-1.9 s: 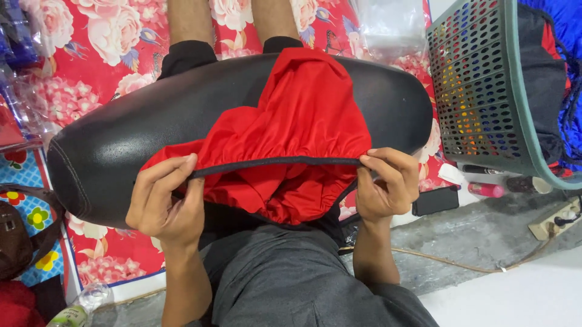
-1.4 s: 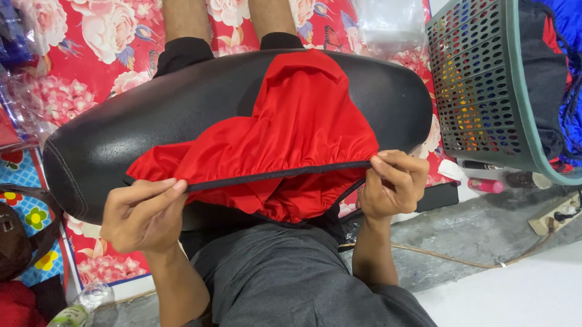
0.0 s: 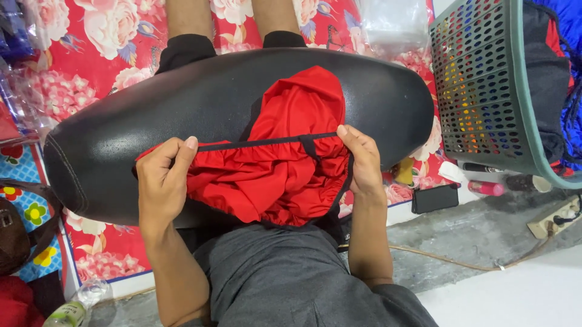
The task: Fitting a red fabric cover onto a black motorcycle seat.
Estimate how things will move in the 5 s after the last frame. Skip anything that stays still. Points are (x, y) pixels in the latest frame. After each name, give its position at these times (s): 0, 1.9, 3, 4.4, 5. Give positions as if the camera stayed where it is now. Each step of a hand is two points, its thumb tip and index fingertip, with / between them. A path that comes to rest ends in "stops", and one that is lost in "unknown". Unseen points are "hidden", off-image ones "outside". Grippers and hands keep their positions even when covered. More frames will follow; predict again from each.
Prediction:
red fabric seat cover: (273, 159) (245, 146) (261, 143) (241, 162) (269, 170)
left hand: (189, 137)/(189, 174) outside (61, 223)/(74, 212) (29, 240)/(30, 221) (127, 224)/(129, 217)
right hand: (343, 129)/(337, 144) (488, 112)/(508, 112) (445, 149)/(439, 142) (437, 148)/(433, 128) (421, 148)/(412, 128)

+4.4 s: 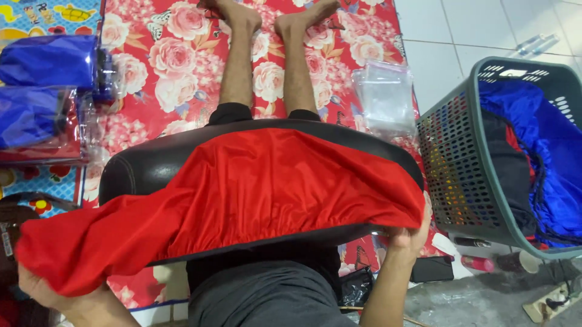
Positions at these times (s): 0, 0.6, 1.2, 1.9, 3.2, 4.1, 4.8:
red fabric seat cover: (255, 195) (273, 210) (268, 207) (240, 190) (225, 182) (254, 174) (267, 177)
black motorcycle seat: (259, 173) (259, 173) (259, 173) (259, 173) (244, 189) (258, 183) (272, 180)
left hand: (41, 249)/(49, 230) (121, 253)/(124, 246) (47, 239)/(47, 223) (68, 179)/(77, 175) (96, 234)/(106, 225) (85, 217)/(93, 210) (84, 165)/(98, 163)
right hand: (420, 201)/(416, 185) (407, 201)/(398, 184) (422, 199)/(425, 188) (393, 169)/(392, 153) (378, 169)/(376, 159) (423, 159)/(428, 156) (421, 168)/(417, 162)

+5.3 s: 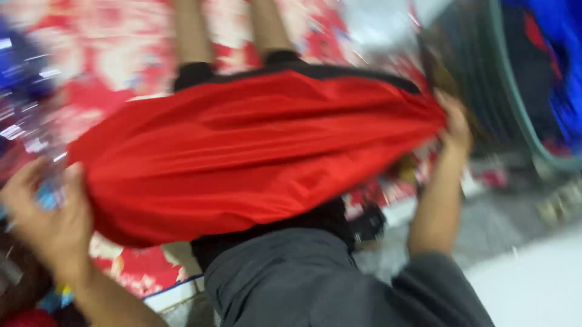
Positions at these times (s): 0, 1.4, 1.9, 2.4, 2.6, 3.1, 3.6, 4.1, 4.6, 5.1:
red fabric seat cover: (250, 154) (328, 150) (261, 119) (295, 102) (293, 107) (323, 132) (340, 112) (345, 114) (335, 113) (322, 113)
black motorcycle seat: (250, 150) (250, 150) (250, 150) (250, 150) (250, 150) (278, 117) (286, 117) (286, 120) (270, 120) (253, 125)
left hand: (76, 171)/(53, 164) (418, 67)/(411, 65) (407, 75)/(401, 65) (409, 74)/(398, 71) (402, 80)/(392, 74) (390, 80)/(378, 68) (418, 69)/(402, 61) (428, 72)/(412, 66) (406, 58)/(385, 49) (388, 42)/(370, 50)
right hand: (439, 99)/(435, 93) (429, 109)/(427, 101) (406, 98)/(404, 91) (410, 111)/(405, 107) (414, 124)/(408, 120) (414, 117)/(405, 119) (429, 119)/(423, 115) (437, 125)/(421, 119) (427, 104)/(424, 103) (414, 107)/(407, 109)

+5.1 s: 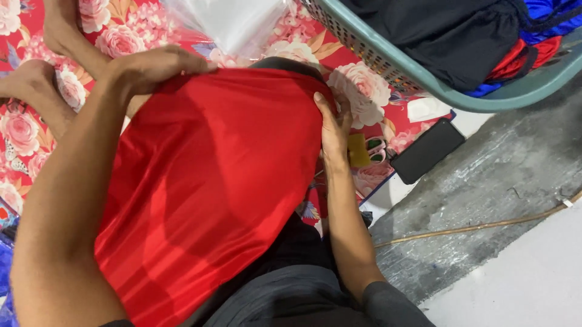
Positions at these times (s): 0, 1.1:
red fabric seat cover: (186, 200) (219, 194)
black motorcycle seat: (186, 204) (212, 203)
left hand: (210, 65)/(212, 78) (276, 49)/(267, 53)
right hand: (320, 97)/(329, 89) (311, 106)/(324, 93)

